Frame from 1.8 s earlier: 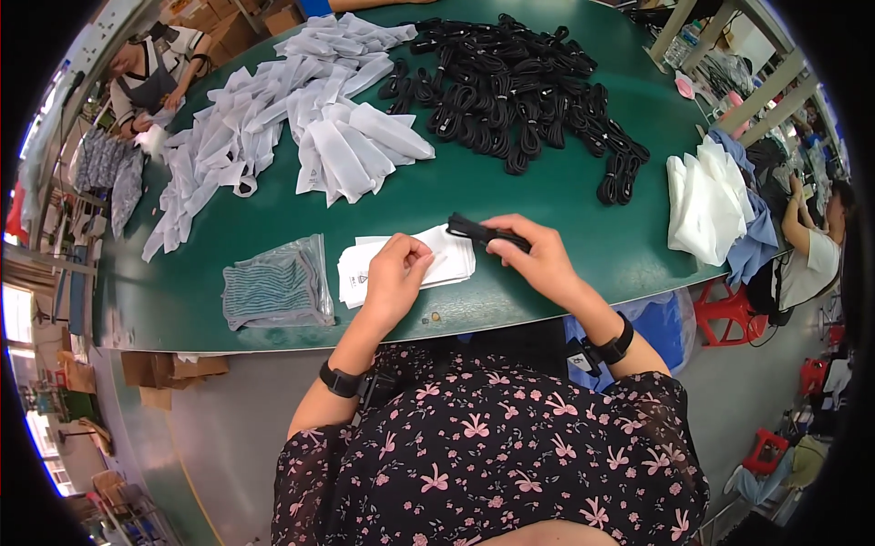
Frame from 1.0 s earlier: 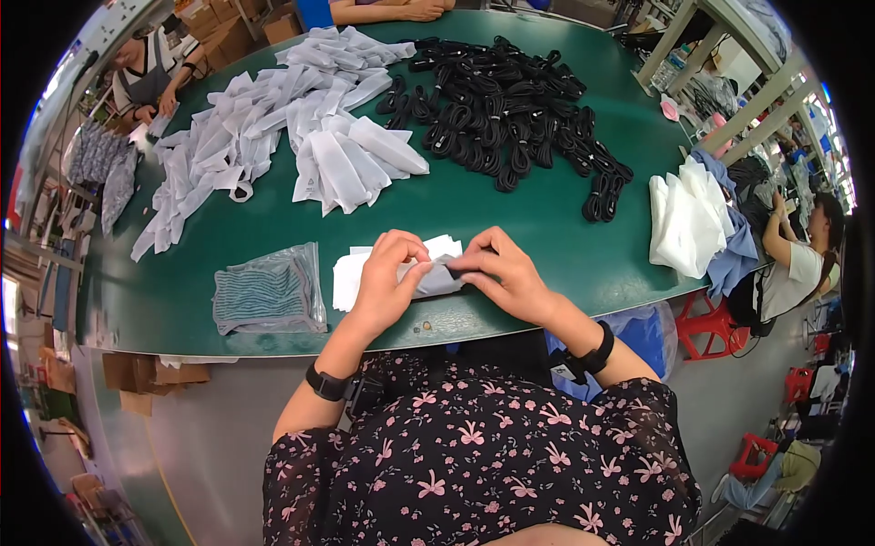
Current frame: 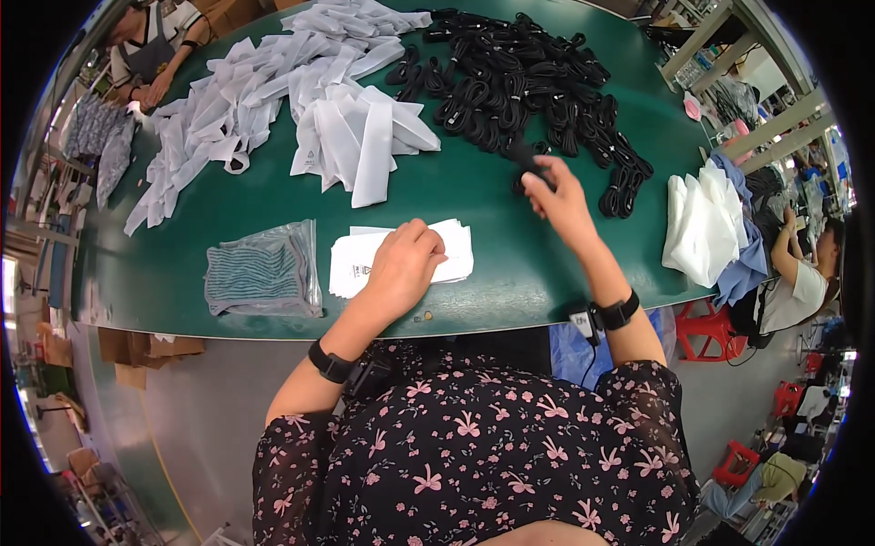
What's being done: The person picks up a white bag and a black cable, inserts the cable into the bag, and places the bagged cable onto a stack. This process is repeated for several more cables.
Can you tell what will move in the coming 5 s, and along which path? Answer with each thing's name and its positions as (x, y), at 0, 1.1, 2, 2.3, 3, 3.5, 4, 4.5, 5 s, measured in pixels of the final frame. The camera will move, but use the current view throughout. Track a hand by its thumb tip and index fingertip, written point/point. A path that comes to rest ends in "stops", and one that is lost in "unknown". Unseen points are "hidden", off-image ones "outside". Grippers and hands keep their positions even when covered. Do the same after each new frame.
coiled black cable: (530, 164) (485, 254) hidden hidden hidden hidden hidden hidden hidden
coiled black cable: hidden (532, 168) (539, 157) (540, 174) (480, 264) (473, 254) (477, 266) (479, 258) hidden
translucent white bag: (403, 257) (442, 257) (384, 146) (401, 164) stops
translucent white bag: hidden hidden (413, 256) (404, 258) (420, 262) (426, 252) (424, 254) (436, 264) (355, 147)
left hand: (441, 258)/(437, 249) (439, 250)/(437, 244) (402, 196)/(396, 179) (442, 258)/(435, 250) (441, 255)/(438, 252) (426, 233)/(419, 229) (423, 234)/(418, 230) (448, 248)/(445, 244) (340, 121)/(343, 122)
right hand: (525, 180)/(532, 164) (478, 257)/(472, 237) (523, 174)/(531, 156) (534, 184)/(542, 169) (482, 270)/(473, 249) (478, 275)/(467, 264) (489, 284)/(474, 279) (477, 272)/(471, 251) (579, 179)/(594, 165)

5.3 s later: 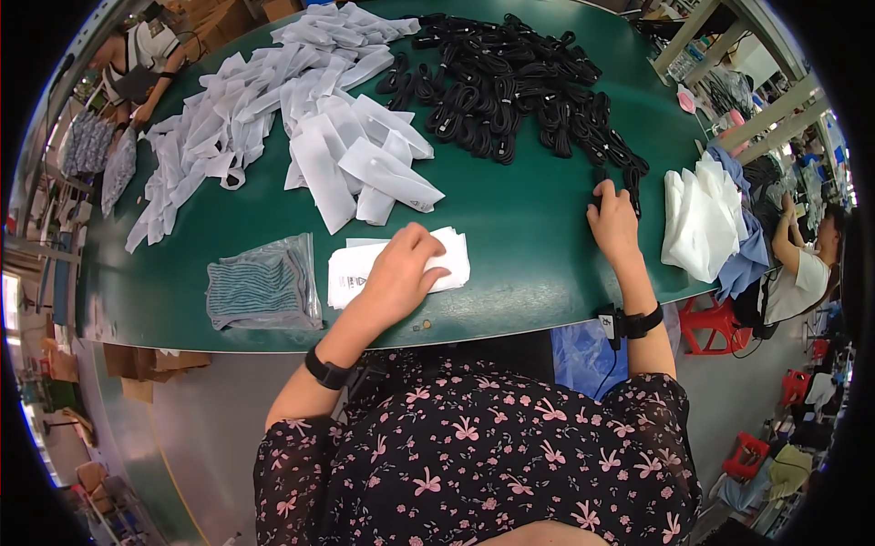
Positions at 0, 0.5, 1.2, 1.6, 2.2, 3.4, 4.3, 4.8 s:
coiled black cable: (602, 188) (482, 247) (473, 270) hidden hidden hidden hidden hidden
coiled black cable: hidden hidden hidden hidden hidden (423, 112) (487, 224) (485, 240)
translucent white bag: (401, 268) (420, 266) (431, 268) (380, 171) hidden hidden hidden hidden
pile of white bagged cables: (269, 109) (269, 109) (269, 109) (269, 109) (258, 101) (247, 113) (264, 106) (264, 106)
left hand: (439, 260)/(433, 247) (430, 260)/(425, 257) (435, 251)/(431, 246) (352, 139)/(369, 132) (365, 231)/(349, 152) (283, 207)/(267, 158) (307, 270)/(297, 262) (434, 260)/(428, 253)
right hand: (590, 198)/(600, 190) (501, 262)/(494, 237) (474, 272)/(463, 254) (449, 196)/(450, 158) (379, 214)/(370, 140) (427, 149)/(422, 121) (499, 232)/(493, 211) (496, 251)/(494, 227)

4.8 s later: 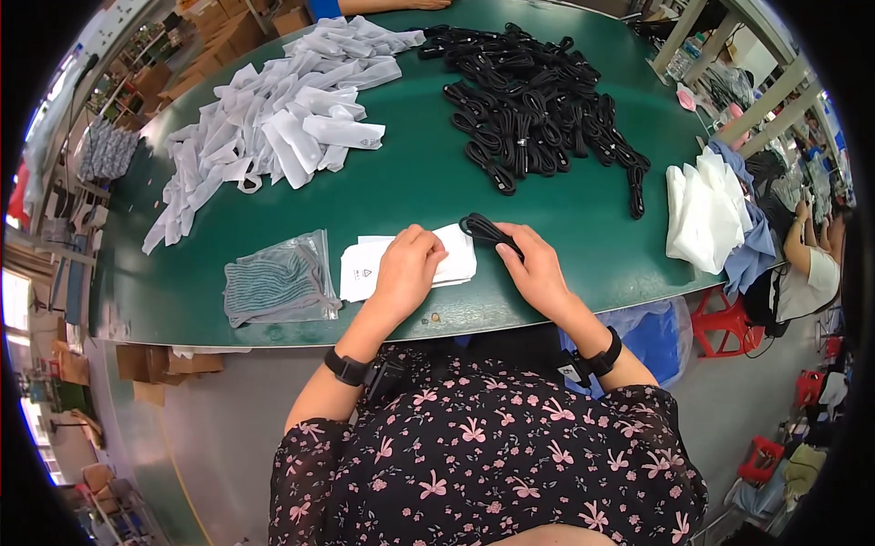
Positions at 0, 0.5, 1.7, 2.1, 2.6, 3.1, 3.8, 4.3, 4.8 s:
coiled black cable: (491, 235) (472, 252) hidden hidden hidden hidden hidden hidden hidden
coiled black cable: (489, 168) (489, 168) (489, 168) (484, 171) (488, 189) (492, 229) (479, 262) (483, 283) hidden
translucent white bag: (407, 262) (427, 257) (437, 226) (379, 132) stops
translucent white bag: hidden hidden hidden (414, 262) (415, 250) (414, 261) (425, 263) (443, 264) (437, 253)
left hand: (442, 256)/(436, 250) (430, 248)/(425, 246) (422, 189)/(425, 189) (366, 195)/(359, 177) (433, 271)/(429, 255) (440, 267)/(437, 257) (430, 267)/(425, 261) (437, 275)/(441, 268) (438, 248)/(435, 241)
right hand: (502, 245)/(499, 223) (493, 266)/(479, 242) (448, 238)/(448, 200) (484, 204)/(487, 178) (506, 207)/(503, 187) (502, 246)/(500, 223) (506, 274)/(484, 252) (488, 279)/(476, 282) (473, 268)/(462, 248)

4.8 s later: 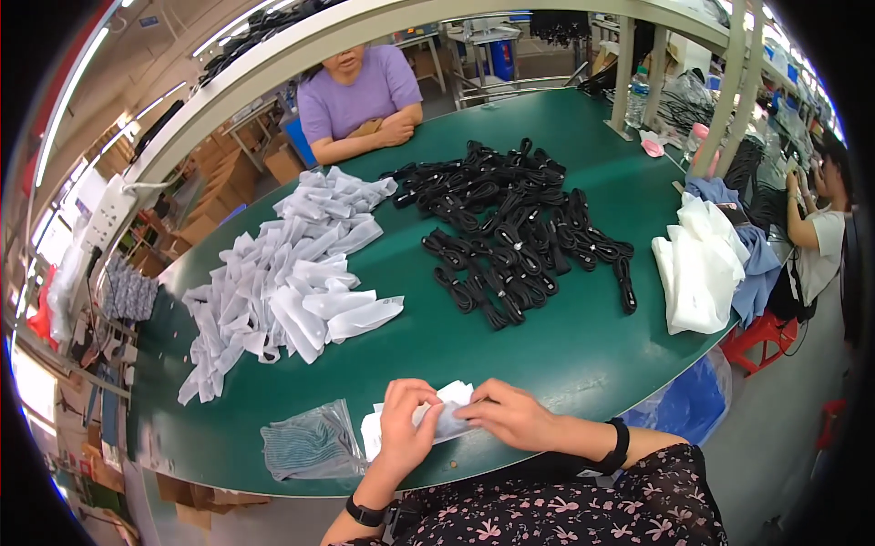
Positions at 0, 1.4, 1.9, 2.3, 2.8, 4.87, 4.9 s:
coiled black cable: (625, 287) (625, 287) (625, 287) (619, 282) (552, 357) (482, 415) (483, 416)
translucent white bag: (440, 415) (368, 357) (384, 354) (373, 309) (365, 316) stops
translucent white bag: hidden (423, 419) (423, 419) (423, 419) (421, 421) (443, 421) (443, 421)
left hand: (440, 409)/(436, 406) (331, 344)/(339, 336) (344, 333)/(352, 326) (371, 352)/(364, 336) (447, 413)/(441, 410) (442, 420)/(439, 418) (442, 420)/(440, 419)
right hand: (477, 418)/(462, 406) (774, 273)/(791, 272) (747, 263)/(760, 248) (613, 296)/(620, 273) (557, 367)/(557, 345) (492, 416)/(484, 407) (492, 417)/(485, 410)

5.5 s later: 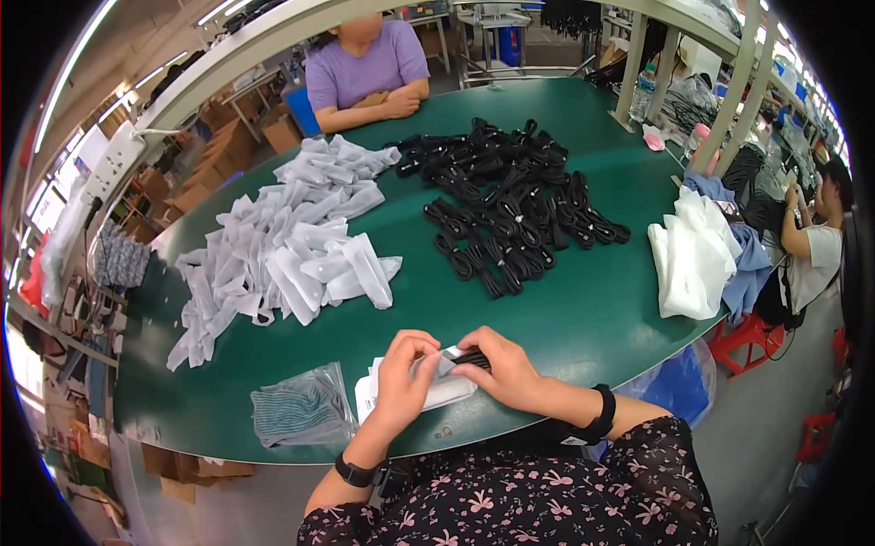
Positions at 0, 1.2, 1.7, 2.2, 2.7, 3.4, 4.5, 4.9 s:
coiled black cable: (484, 270) (491, 344) (484, 383) (473, 353) hidden hidden hidden hidden
coiled black cable: (453, 257) (453, 257) (453, 257) (453, 257) (454, 251) (480, 328) hidden hidden
translucent white bag: (437, 369) (356, 289) (356, 289) (356, 289) hidden hidden hidden hidden
translucent white bag: hidden (429, 374) (441, 388) (439, 377) (364, 279) (364, 279) (364, 279) hidden
translucent white bag: hidden hidden hidden hidden (428, 378) (420, 380) (425, 337) (361, 296)
left hand: (435, 356)/(431, 354) (437, 372)/(433, 371) (444, 385)/(444, 381) (436, 359)/(432, 358) (406, 341)/(399, 327) (440, 374)/(436, 374) (407, 336)/(406, 335) (399, 342)/(391, 328)
right hand: (458, 371)/(456, 341) (506, 362)/(493, 334) (498, 393)/(477, 377) (468, 368)/(459, 339) (455, 279)/(456, 263) (493, 343)/(490, 332) (477, 331)/(473, 299) (513, 288)/(517, 274)

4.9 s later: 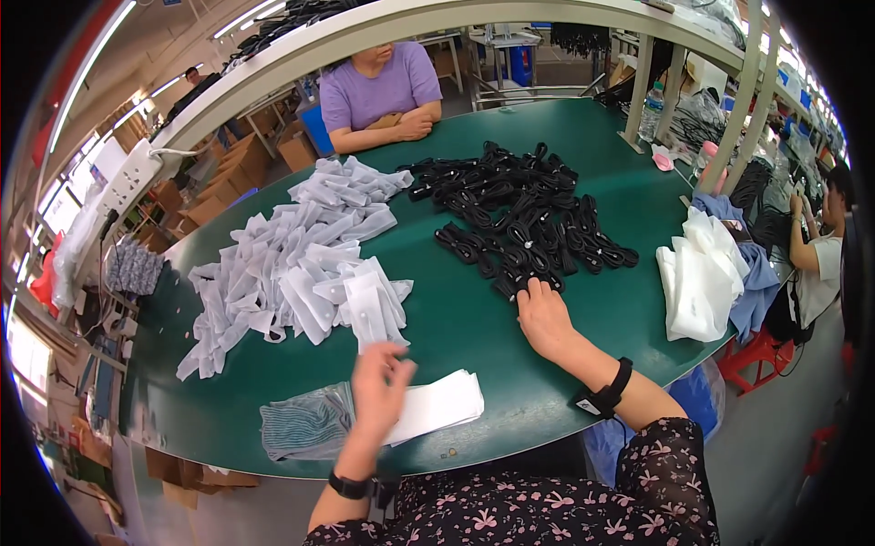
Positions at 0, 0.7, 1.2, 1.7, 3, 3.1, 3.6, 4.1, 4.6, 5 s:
coiled black cable: (510, 289) (499, 350) (483, 382) (487, 402) (433, 363) (437, 363) hidden hidden hidden hidden
translucent white bag: (435, 405) (422, 411) (442, 400) (453, 406) (436, 383) (439, 383) (472, 390) (364, 307) (365, 288) (364, 267)
left hand: (408, 367)/(400, 353) (451, 404)/(445, 404) (446, 398)/(440, 395) (455, 407)/(453, 403) (421, 349)/(435, 342) (424, 351)/(438, 346) (437, 356)/(453, 347) (396, 336)/(374, 313) (391, 349)/(389, 305) (391, 319)/(386, 280)
right hand: (522, 315)/(525, 301) (517, 369)/(511, 349) (509, 386)/(498, 373) (494, 410)/(483, 394) (457, 385)/(447, 372) (461, 385)/(451, 374) (465, 374)/(471, 367) (508, 290)/(513, 284) (506, 293)/(503, 256) (511, 308)/(505, 269)

